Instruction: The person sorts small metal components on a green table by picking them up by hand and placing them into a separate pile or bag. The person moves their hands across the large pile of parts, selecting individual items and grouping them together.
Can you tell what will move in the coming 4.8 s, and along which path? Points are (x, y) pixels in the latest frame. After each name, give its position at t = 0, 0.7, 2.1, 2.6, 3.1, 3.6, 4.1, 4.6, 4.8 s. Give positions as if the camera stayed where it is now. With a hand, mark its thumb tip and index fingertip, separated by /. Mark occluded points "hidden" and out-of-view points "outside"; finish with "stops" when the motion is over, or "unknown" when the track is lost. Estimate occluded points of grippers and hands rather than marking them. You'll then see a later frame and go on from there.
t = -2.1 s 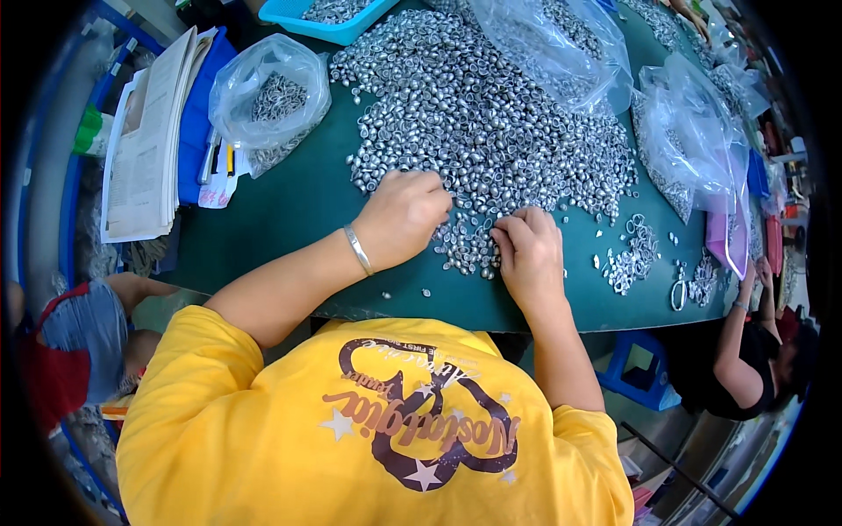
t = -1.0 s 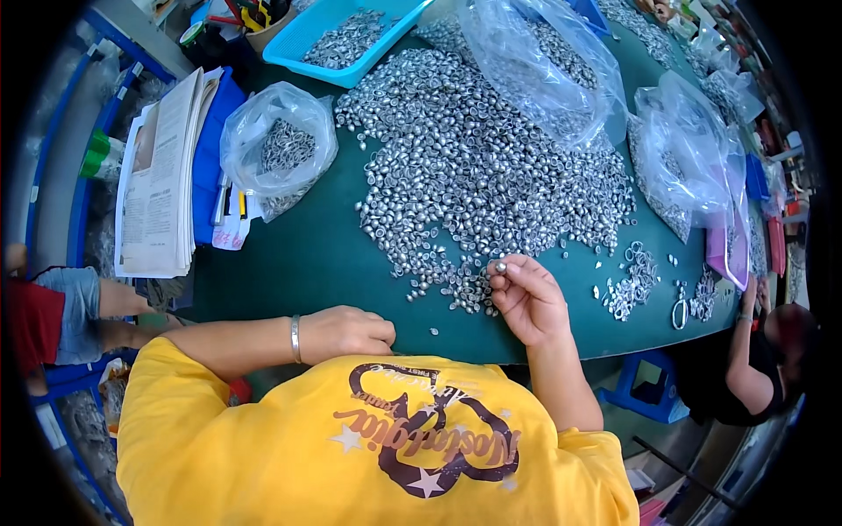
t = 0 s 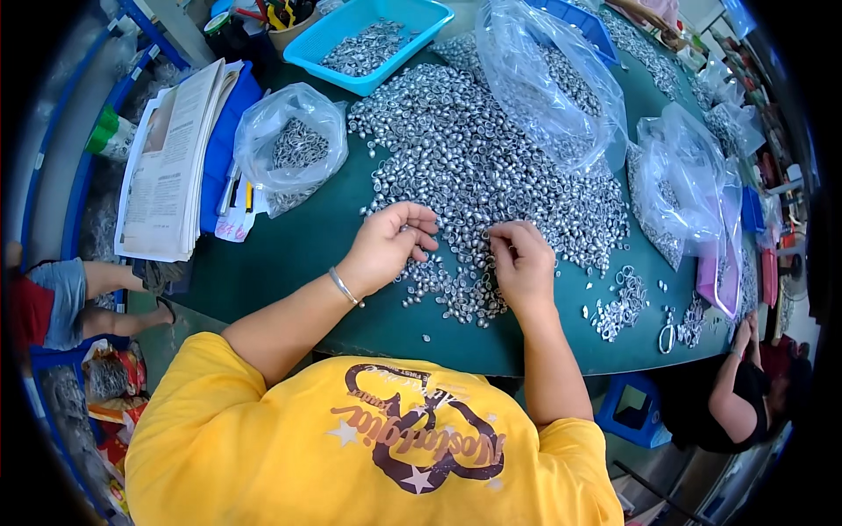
left hand: (428, 234)/(437, 222) (452, 217)/(453, 213) (424, 204)/(426, 200) (487, 238)/(484, 233) (412, 200)/(416, 202) (451, 241)/(451, 239) (444, 240)/(446, 237) (441, 245)/(449, 247) (442, 248)/(447, 246)
right hand: (499, 238)/(497, 232) (518, 231)/(519, 221) (485, 205)/(491, 197) (502, 237)/(500, 231) (490, 251)/(490, 242) (490, 247)/(488, 240) (491, 246)/(491, 241) (469, 252)/(466, 243) (463, 255)/(459, 238)

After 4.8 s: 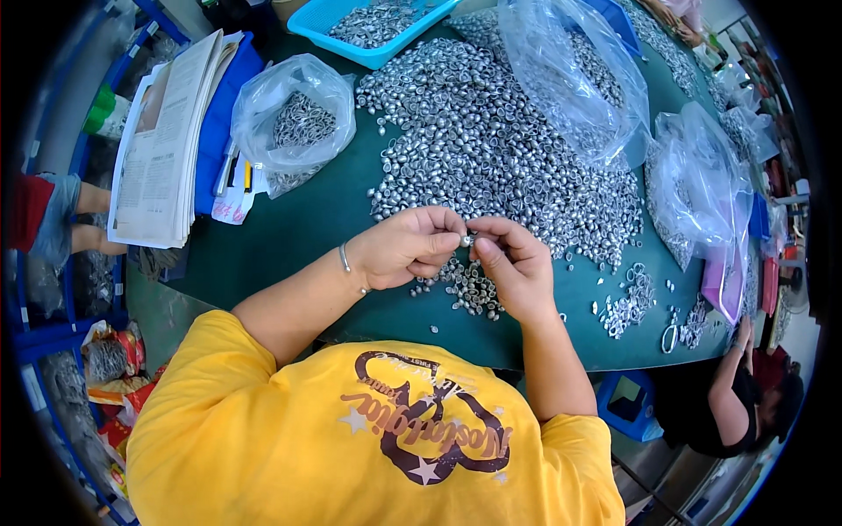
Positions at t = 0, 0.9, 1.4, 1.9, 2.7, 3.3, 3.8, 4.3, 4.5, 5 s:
handful of small silver metal caps: hidden hidden hidden (408, 213) (415, 234) hidden hidden hidden hidden (431, 220)
left hand: (456, 237)/(461, 234) (470, 255)/(471, 239) (462, 245)/(465, 232) (441, 225)/(440, 217) (444, 242)/(447, 237) (443, 233)/(442, 227) (437, 217)/(437, 216) (465, 231)/(465, 229) (472, 234)/(467, 232) (460, 233)/(458, 228)
right hand: (477, 245)/(473, 226) (483, 252)/(476, 244) (488, 249)/(483, 241) (468, 249)/(469, 246) (464, 230)/(468, 234) (467, 261)/(468, 256) (503, 240)/(502, 236) (494, 239)/(498, 229) (489, 235)/(497, 233) (497, 238)/(498, 231)

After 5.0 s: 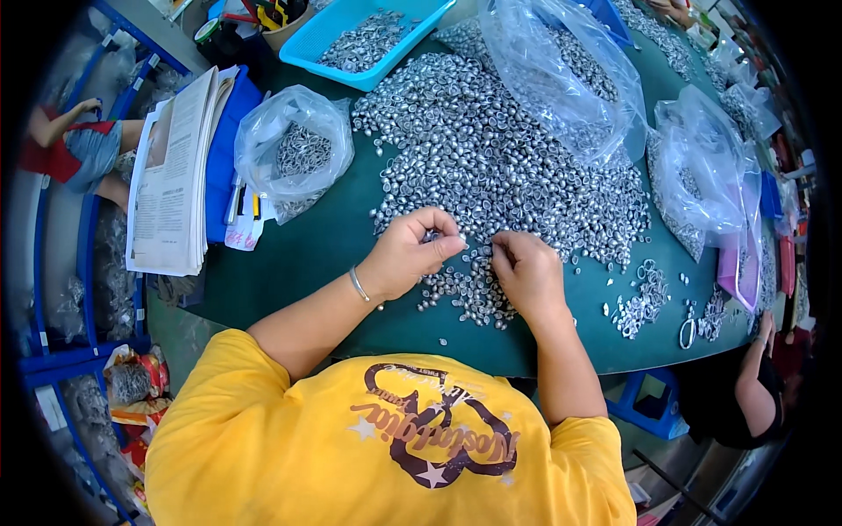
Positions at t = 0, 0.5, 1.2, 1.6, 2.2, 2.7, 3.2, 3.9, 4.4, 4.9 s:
handful of small silver metal caps: (430, 235) (421, 238) (427, 246) (423, 247) (418, 248) (421, 248) (424, 248) (425, 227) hidden hidden
left hand: (459, 246)/(457, 241) (446, 241)/(449, 234) (451, 252)/(456, 244) (478, 259)/(479, 262) (451, 256)/(448, 248) (433, 233)/(440, 242) (449, 257)/(447, 250) (455, 233)/(455, 229) (470, 267)/(467, 263) (468, 268)/(472, 264)
right hand: (498, 247)/(499, 240) (504, 249)/(503, 241) (493, 248)/(494, 246) (504, 254)/(497, 251) (486, 248)/(487, 246) (490, 249)/(494, 245) (482, 263)/(484, 256) (508, 270)/(508, 264) (503, 271)/(504, 264) (497, 274)/(498, 265)

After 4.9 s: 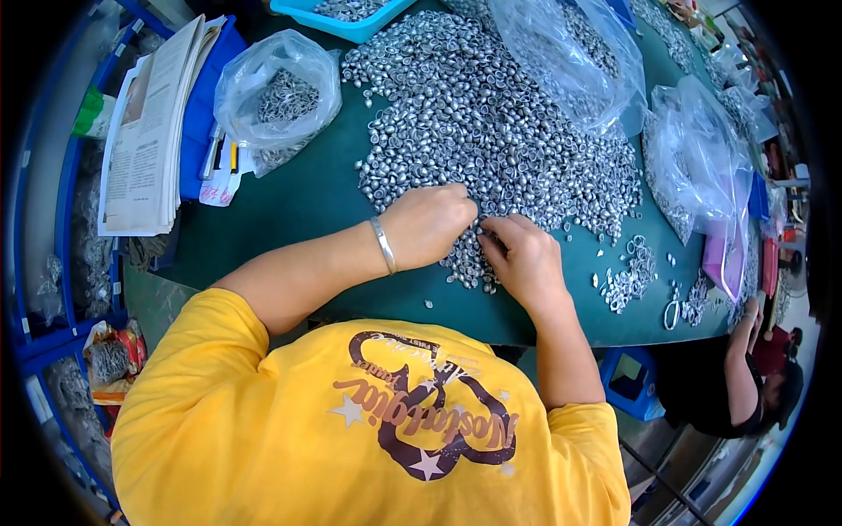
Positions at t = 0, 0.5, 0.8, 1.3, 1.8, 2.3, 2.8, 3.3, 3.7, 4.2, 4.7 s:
handful of small silver metal caps: hidden hidden (411, 226) (413, 230) (414, 234) (416, 238) (412, 233) (409, 228) (406, 224) (408, 240) (388, 244)
small silver metal cap: hidden (504, 250) (553, 235) hidden hidden hidden hidden hidden hidden hidden hidden
left hand: (458, 228)/(462, 224) (463, 244)/(470, 242) (436, 208)/(443, 207) (464, 226)/(468, 219) (471, 230)/(481, 227) (451, 225)/(462, 221) (464, 245)/(465, 236) (441, 243)/(445, 233) (440, 249)/(440, 234) (442, 267)/(443, 250) (422, 222)/(430, 220)
right hand: (488, 237)/(490, 227) (503, 249)/(497, 244) (556, 229)/(544, 225) (494, 223)/(491, 217) (516, 225)/(511, 215) (527, 246)/(520, 245) (498, 251)/(498, 245) (492, 247)/(491, 240) (507, 243)/(499, 245) (507, 272)/(512, 267) (520, 269)/(521, 265)

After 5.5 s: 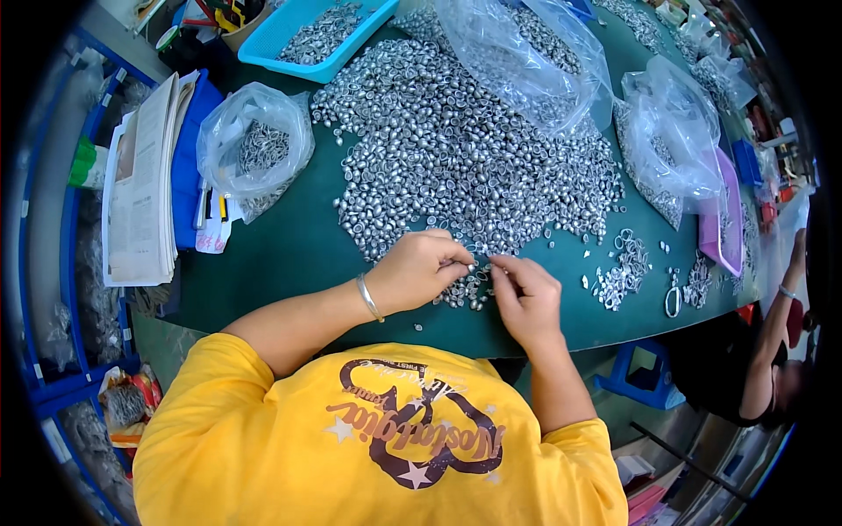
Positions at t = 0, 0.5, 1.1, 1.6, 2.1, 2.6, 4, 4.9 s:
handful of small silver metal caps: (388, 273) (399, 272) (415, 249) (426, 233) (419, 248) (411, 263) hidden (357, 234)
left hand: (465, 273)/(469, 265) (431, 252)/(438, 251) (477, 272)/(475, 267) (453, 236)/(455, 235) (445, 244)/(452, 242) (434, 245)/(443, 249) (414, 205)/(432, 212) (386, 217)/(391, 199)
right hand: (498, 271)/(497, 262) (489, 305)/(492, 298) (522, 280)/(516, 277) (494, 272)/(489, 260) (513, 272)/(510, 260) (495, 269)/(500, 264) (485, 255)/(474, 248) (592, 78)/(578, 92)

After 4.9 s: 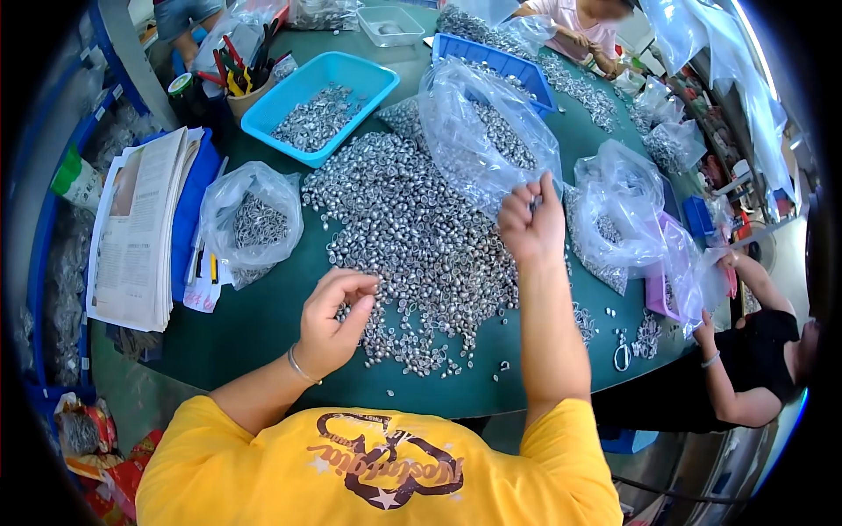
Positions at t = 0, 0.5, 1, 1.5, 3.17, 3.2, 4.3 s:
left hand: (367, 299)/(373, 284) (350, 310)/(353, 300) (390, 371)/(393, 368) (407, 347)/(408, 340) (394, 299)/(399, 291) stops
right hand: (547, 174)/(533, 190) (522, 192)/(515, 187) (486, 362)/(489, 355) (454, 357)/(456, 352) (436, 342)/(440, 336) (434, 341)/(439, 334) (445, 303)/(448, 293)

